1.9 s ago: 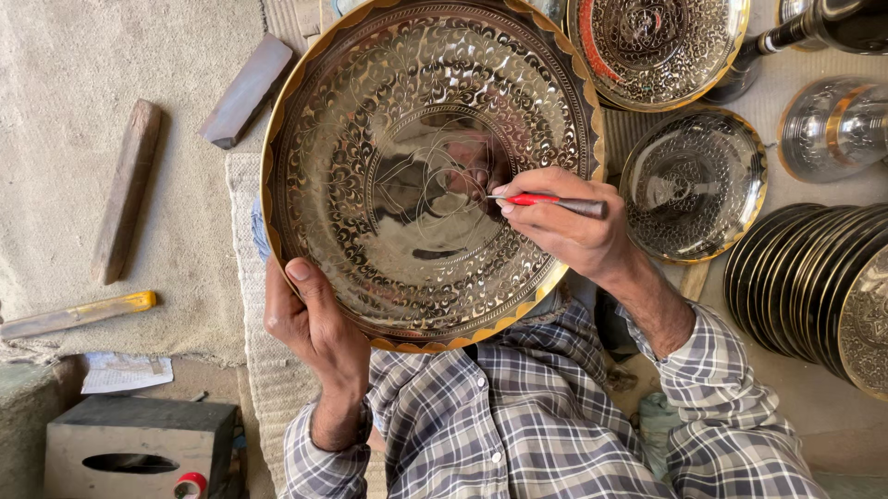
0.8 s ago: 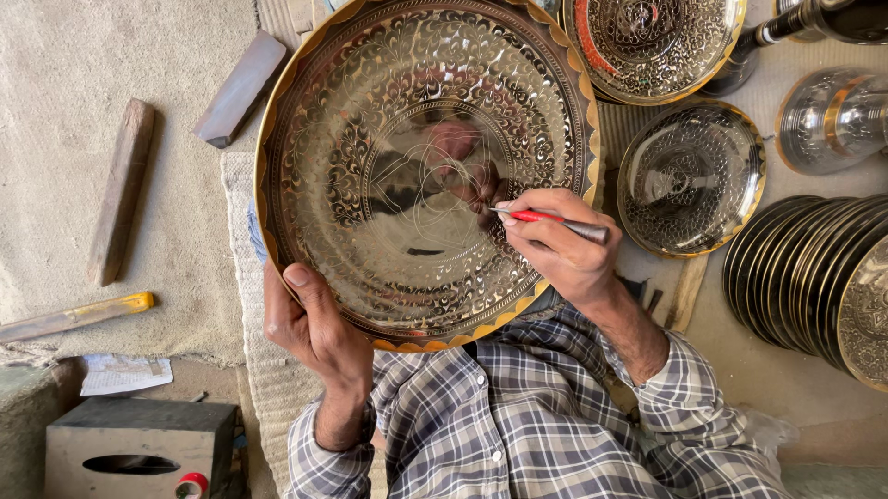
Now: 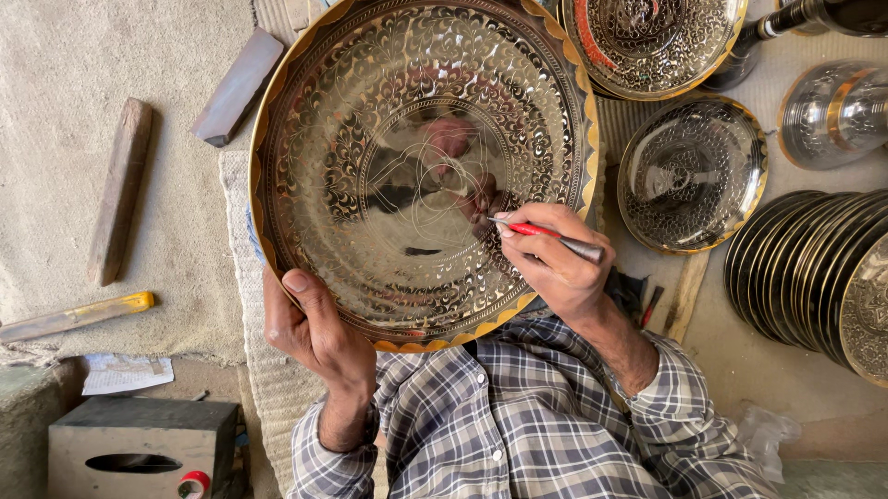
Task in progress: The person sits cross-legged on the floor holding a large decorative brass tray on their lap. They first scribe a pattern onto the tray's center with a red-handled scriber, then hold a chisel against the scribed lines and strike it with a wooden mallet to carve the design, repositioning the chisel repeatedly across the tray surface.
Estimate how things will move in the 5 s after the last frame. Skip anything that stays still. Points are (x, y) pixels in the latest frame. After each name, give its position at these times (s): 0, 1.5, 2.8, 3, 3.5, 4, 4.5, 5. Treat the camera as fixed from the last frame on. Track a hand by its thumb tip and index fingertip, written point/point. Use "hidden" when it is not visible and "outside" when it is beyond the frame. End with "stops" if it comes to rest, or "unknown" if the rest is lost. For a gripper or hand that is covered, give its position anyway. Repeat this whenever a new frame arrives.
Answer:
red-handled scriber: (547, 237) (549, 226) (535, 195) (536, 197) (533, 201) (538, 208) (538, 220) (536, 232)
left hand: (286, 272)/(326, 274) (324, 265)/(302, 259) (302, 239)/(311, 215) (301, 241)/(310, 217) (297, 241)/(311, 218) (296, 243)/(306, 216) (297, 247)/(304, 220) (296, 266)/(320, 255)
right hand: (499, 237)/(513, 238) (499, 227)/(510, 227) (490, 216)/(501, 209) (488, 218)/(500, 212) (489, 217)/(502, 213) (489, 223)/(502, 220) (489, 230)/(504, 229) (487, 240)/(497, 237)

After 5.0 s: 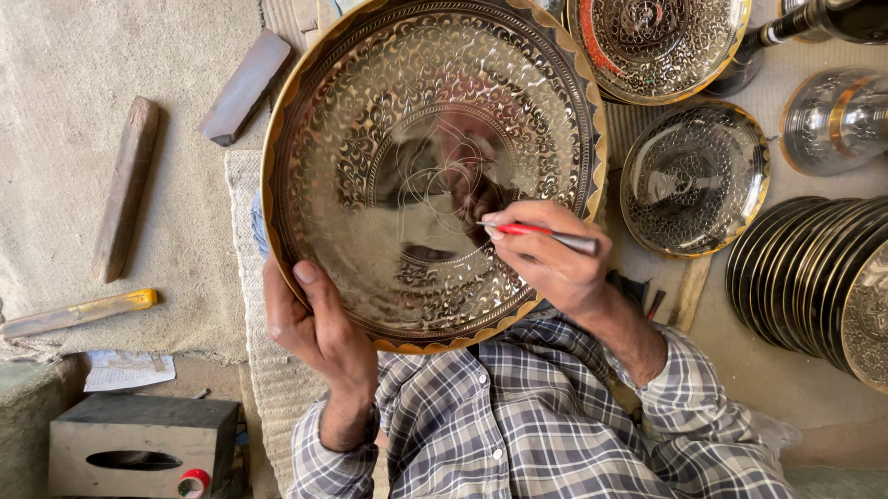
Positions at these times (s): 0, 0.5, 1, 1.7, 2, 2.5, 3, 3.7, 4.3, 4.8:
large engraved brass tray: (434, 171) (427, 173) (427, 171) (426, 172) (424, 174) (424, 175) (423, 171) (416, 179) stops
red-handled scriber: (538, 234) (546, 235) (543, 212) (543, 206) (543, 211) (545, 222) (545, 217) (546, 211) (548, 223) (545, 233)
left hand: (299, 265)/(323, 255) (282, 216)/(305, 207) (292, 269)/(318, 257) (295, 273)/(315, 247) (292, 275)/(313, 249) (295, 281)/(306, 247) (279, 223)/(305, 226) (284, 274)/(317, 280) (286, 281)/(314, 270) (290, 290)/(289, 256)
right hand: (489, 241)/(499, 238) (496, 231)/(505, 234) (500, 230)/(506, 224) (499, 222)/(508, 217) (497, 224)/(507, 220) (498, 231)/(514, 232) (498, 227)/(513, 227) (497, 223)/(513, 224) (499, 228)/(513, 229) (499, 233)/(514, 236)

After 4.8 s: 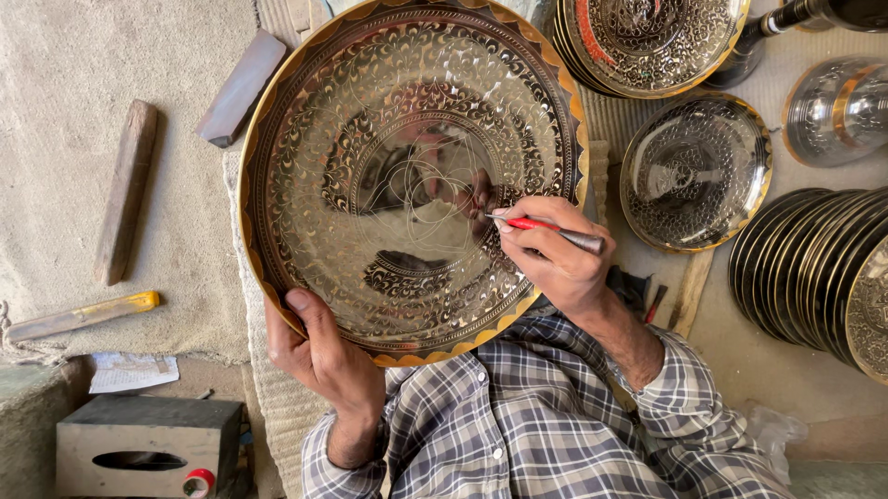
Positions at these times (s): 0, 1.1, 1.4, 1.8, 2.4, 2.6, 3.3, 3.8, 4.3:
red-handled scriber: (545, 230) (542, 256) (553, 221) (525, 209) (519, 199) (519, 199) (521, 206) (523, 220) (522, 230)
left hand: (290, 291)/(290, 256) (317, 282)/(307, 277) (271, 225)/(293, 247) (294, 254)/(310, 247) (298, 265)/(312, 253) (300, 269)/(310, 252) (298, 270)/(310, 252) stops
right hand: (499, 231)/(514, 233) (494, 255)/(506, 255) (503, 225)/(512, 225) (480, 227)/(489, 223) (479, 223)/(484, 216) (480, 222)/(483, 213) (478, 226)/(487, 222) (481, 233)/(492, 231) (483, 244)/(495, 245)

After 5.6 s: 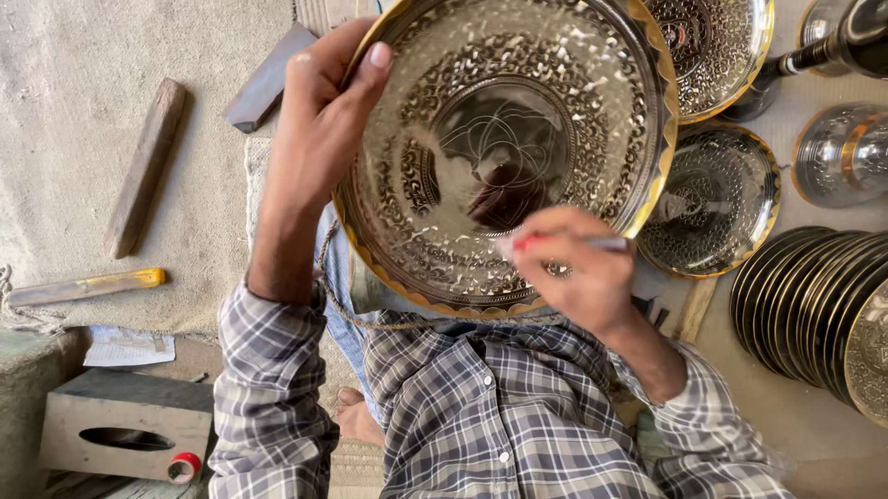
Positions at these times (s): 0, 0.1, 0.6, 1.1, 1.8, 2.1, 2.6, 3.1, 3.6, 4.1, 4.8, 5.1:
large engraved brass tray: (502, 143) (510, 141) (518, 137) (524, 137) (533, 133) (534, 132) (532, 131) (530, 133) (522, 131) stops
red-handled scriber: (566, 243) (551, 218) (543, 202) (543, 205) (551, 203) (551, 204) (550, 210) (553, 217) (586, 181) (569, 181) (560, 188) (561, 190)
left hand: (390, 46)/(403, 39) (373, 70)/(382, 39) (369, 173)/(360, 136) (369, 165)/(359, 131) (377, 160)/(366, 119) (377, 156)/(367, 123) (377, 157)/(366, 121) (378, 156)/(367, 116) (404, 44)/outside (374, 175)/(345, 127) stops
right hand: (501, 250)/(515, 253) (503, 223)/(512, 224) (496, 208)/(507, 209) (493, 202)/(507, 212) (502, 210)/(517, 212) (502, 213)/(518, 215) (506, 228)/(518, 226) (525, 241)/(527, 235) (540, 195)/(550, 196) (523, 185)/(534, 189) (512, 185)/(527, 196) (512, 191)/(529, 201)

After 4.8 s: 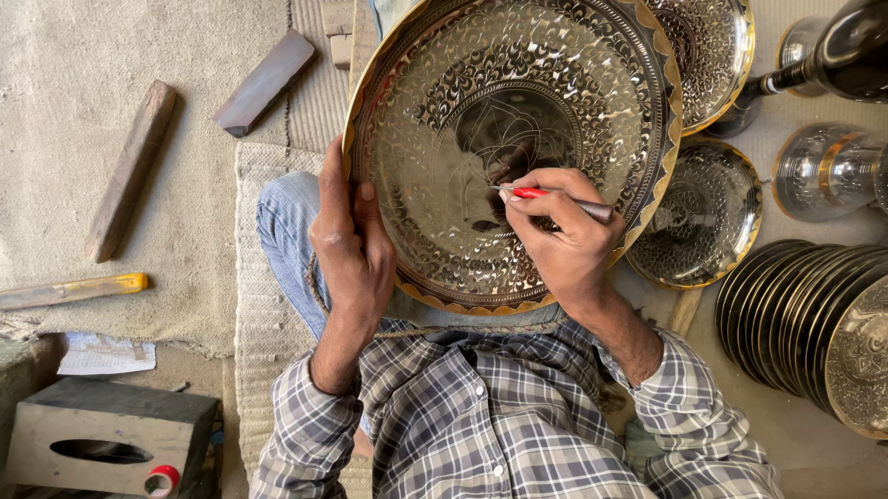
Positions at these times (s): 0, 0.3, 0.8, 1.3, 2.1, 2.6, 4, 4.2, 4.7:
large engraved brass tray: (512, 143) (513, 143) (514, 143) (518, 143) (515, 142) (517, 138) (533, 138) stops
red-handled scriber: (551, 198) (551, 201) (552, 203) (554, 210) (573, 198) (560, 208) (545, 211) (546, 213) (549, 220)
left hand: (361, 186)/(335, 136) (361, 185)/(335, 136) (361, 184)/(335, 138) (364, 185)/(339, 140) (378, 80)/(373, 21) (367, 185)/(337, 149) (369, 133)/(354, 80) (372, 130)/(359, 84) (375, 129)/(361, 80)
right hand: (504, 195)/(519, 206) (503, 200)/(520, 210) (506, 210)/(523, 214) (510, 223)/(529, 226) (526, 211)/(534, 211) (513, 216)/(526, 217) (499, 219)/(514, 221) (504, 226)/(518, 228) (515, 244)/(520, 236)

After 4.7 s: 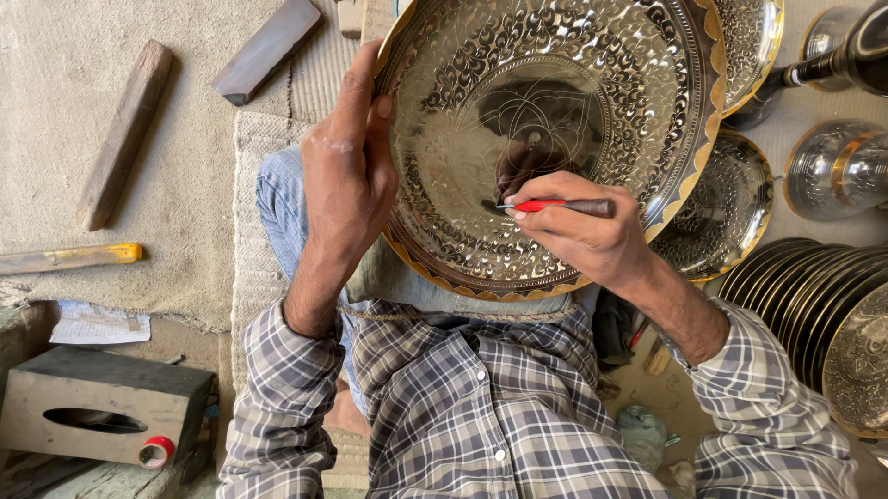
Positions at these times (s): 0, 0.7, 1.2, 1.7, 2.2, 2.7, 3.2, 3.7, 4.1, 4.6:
red-handled scriber: (555, 207) (586, 190) (598, 215) (573, 190) (567, 190) (563, 192) (561, 196) (560, 197) stops
left hand: (380, 103)/(368, 49) (395, 70)/(390, 4) (391, 133)/(350, 73) (397, 79)/(391, 7) (386, 95)/(375, 29) (382, 95)/(373, 36) (383, 94)/(374, 28) (383, 94)/(375, 35) stops
right hand: (519, 229)/(524, 222) (544, 211)/(556, 213) (546, 215)/(562, 220) (525, 190)/(540, 194) (518, 182)/(528, 189) (514, 183)/(528, 191) (512, 186)/(524, 198) (510, 197)/(525, 201) (514, 205)/(530, 212) (512, 218)/(527, 221)

